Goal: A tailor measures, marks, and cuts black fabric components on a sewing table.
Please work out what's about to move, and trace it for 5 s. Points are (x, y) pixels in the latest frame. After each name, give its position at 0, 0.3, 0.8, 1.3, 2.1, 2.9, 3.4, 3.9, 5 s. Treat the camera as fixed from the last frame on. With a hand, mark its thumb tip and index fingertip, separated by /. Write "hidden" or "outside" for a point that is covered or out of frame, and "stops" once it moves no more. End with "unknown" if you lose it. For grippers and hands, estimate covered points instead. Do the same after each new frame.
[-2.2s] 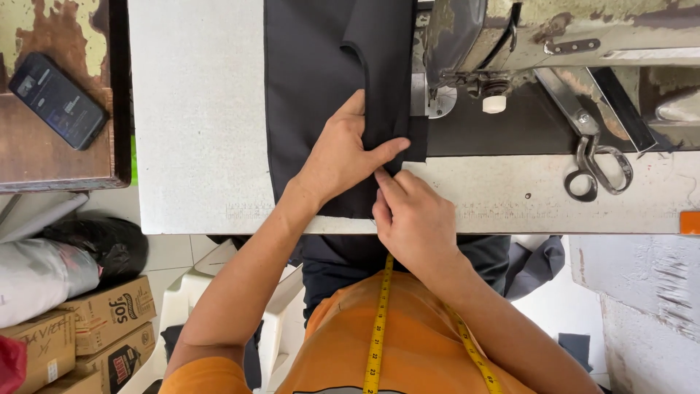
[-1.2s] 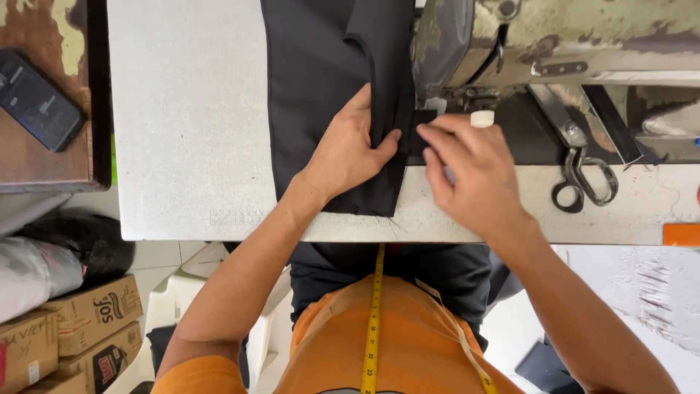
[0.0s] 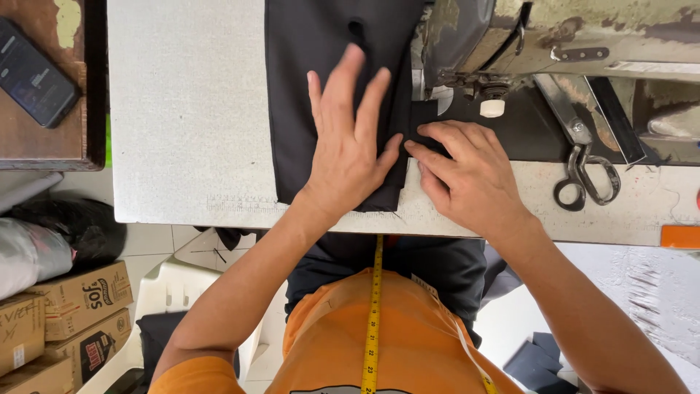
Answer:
black fabric trouser panel: (337, 88) (335, 99) (340, 100) (341, 102) (341, 95) (342, 96) (343, 100) (344, 100) (340, 95)
left hand: (395, 130)/(390, 83) (418, 205)/(400, 142) (398, 153)/(402, 143) (415, 190)/(410, 142) (408, 140)/(422, 133) (412, 198)/(408, 147) (405, 148)/(411, 145) (417, 176)/(413, 144) (402, 151)/(412, 134)
right hand: (428, 160)/(410, 146) (426, 152)/(412, 142) (415, 141)/(414, 141) (432, 130)/(427, 140) (420, 177)/(415, 146) (426, 177)/(426, 143) (430, 173)/(428, 143) (429, 179)/(427, 144) (432, 179)/(422, 145)

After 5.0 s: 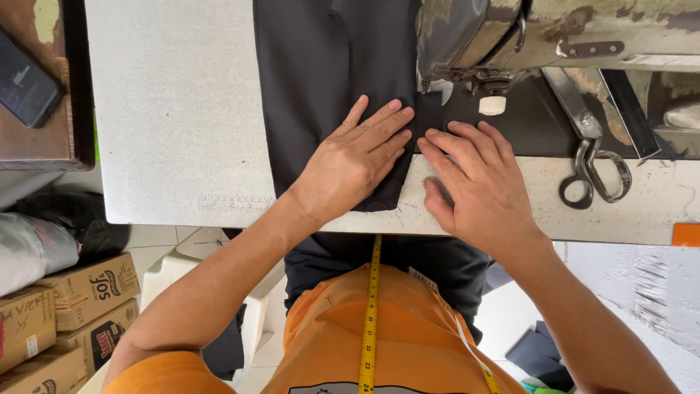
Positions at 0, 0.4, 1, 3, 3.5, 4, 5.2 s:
black fabric trouser panel: (334, 90) (332, 81) (333, 52) (346, 25) (352, 17) (307, 21) (240, 123)
large metal tailor's scissors: (587, 131) (587, 131) (587, 131) (587, 131) (587, 131) (587, 131) (392, 194)
left hand: (400, 148)/(411, 131) (399, 151)/(411, 131) (405, 105)/(417, 81) (412, 94)/(429, 70) (416, 87)/(434, 48) (368, 76)/(374, 10) (327, 173)/(302, 117)
right hand: (431, 178)/(420, 143) (441, 103)/(475, 57) (535, 114)/(530, 132) unknown

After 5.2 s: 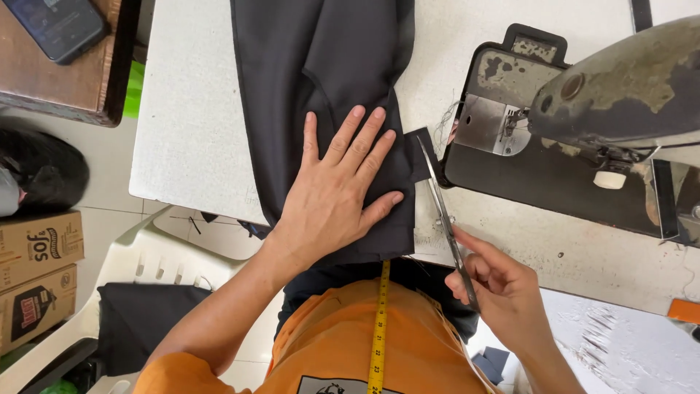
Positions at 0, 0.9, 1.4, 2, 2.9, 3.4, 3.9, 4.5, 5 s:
black fabric trouser panel: (326, 120) (325, 117) (326, 122) (258, 75) (302, 155) (374, 135) (373, 149) (380, 147) (381, 146)
large metal tailor's scissors: (446, 222) (453, 242) (446, 220) (414, 306) (665, 236) stops
left hand: (404, 193)/(394, 131) (401, 198)/(394, 135) (401, 201)/(394, 134) (276, 122)/(256, 92) (364, 162)/(314, 104) (469, 143)/(476, 89) (461, 197)/(472, 136) (24, 36)/outside outside
right hand: (455, 279)/(454, 227) (470, 288)/(462, 246) (453, 275)/(457, 223) (462, 336)/(427, 297) (553, 278)/(577, 249) (506, 194)/(540, 130) (474, 247)/(517, 195) (486, 214)/(528, 163) (493, 206)/(533, 162)

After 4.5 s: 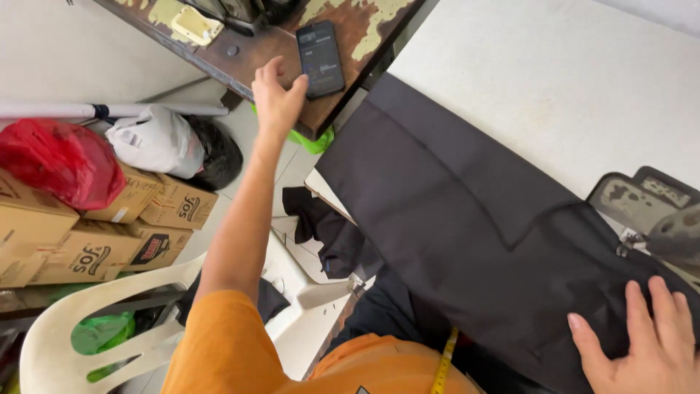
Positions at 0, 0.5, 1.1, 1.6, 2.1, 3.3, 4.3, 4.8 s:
black fabric trouser panel: (487, 224) (488, 224) (488, 224) (462, 220) (461, 216) (433, 233) (438, 204) (411, 94)
left hand: (305, 83)/(289, 61) (298, 45)/(292, 66) (317, 58)/(299, 58) (552, 276)/(574, 243) (567, 262)/(571, 209) (548, 308)/(570, 261) (490, 357)/(528, 275) (435, 99)/(425, 133)
right hand: (576, 321)/(635, 289) (586, 316)/(640, 288) (582, 315)/(638, 286) (592, 329)/(644, 299) (565, 334)/(616, 304) (653, 280)/(677, 283) (521, 312)/(572, 275) (560, 235)/(533, 203)

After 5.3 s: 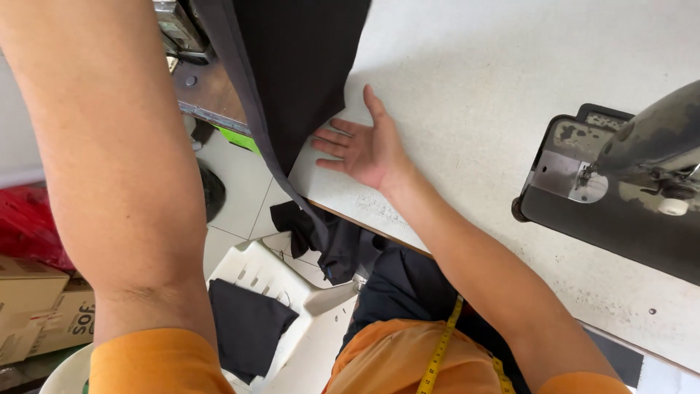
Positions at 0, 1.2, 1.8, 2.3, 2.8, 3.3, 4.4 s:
black fabric trouser panel: (295, 71) (476, 205) (477, 205) (490, 196) (489, 194) (495, 194) (485, 199)
left hand: (237, 17)/(276, 32) (526, 260)/(543, 225) (544, 257)/(557, 223) (561, 251)/(576, 205) (563, 247)/(579, 201) (567, 247)/(582, 199) (547, 273)/(562, 223)

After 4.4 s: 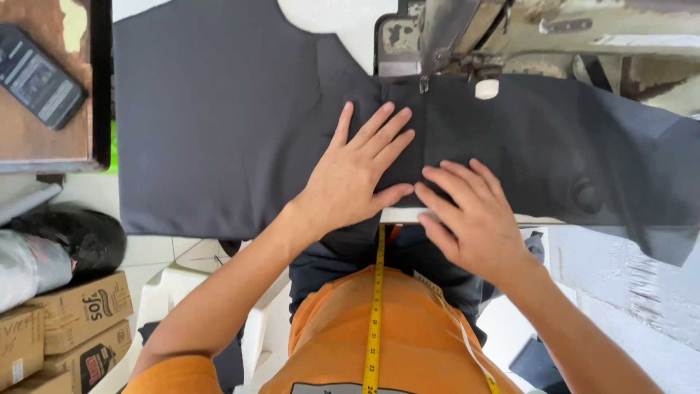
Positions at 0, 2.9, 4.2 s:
black fabric trouser panel: (334, 137) (258, 48) (225, 65)
large metal tailor's scissors: hidden (621, 140) (437, 221)
left hand: (416, 187)/(414, 131) (379, 9)/outside (245, 66)/(240, 36)
right hand: (419, 215)/(413, 181) (615, 182)/(633, 156) (460, 255)/(442, 209)

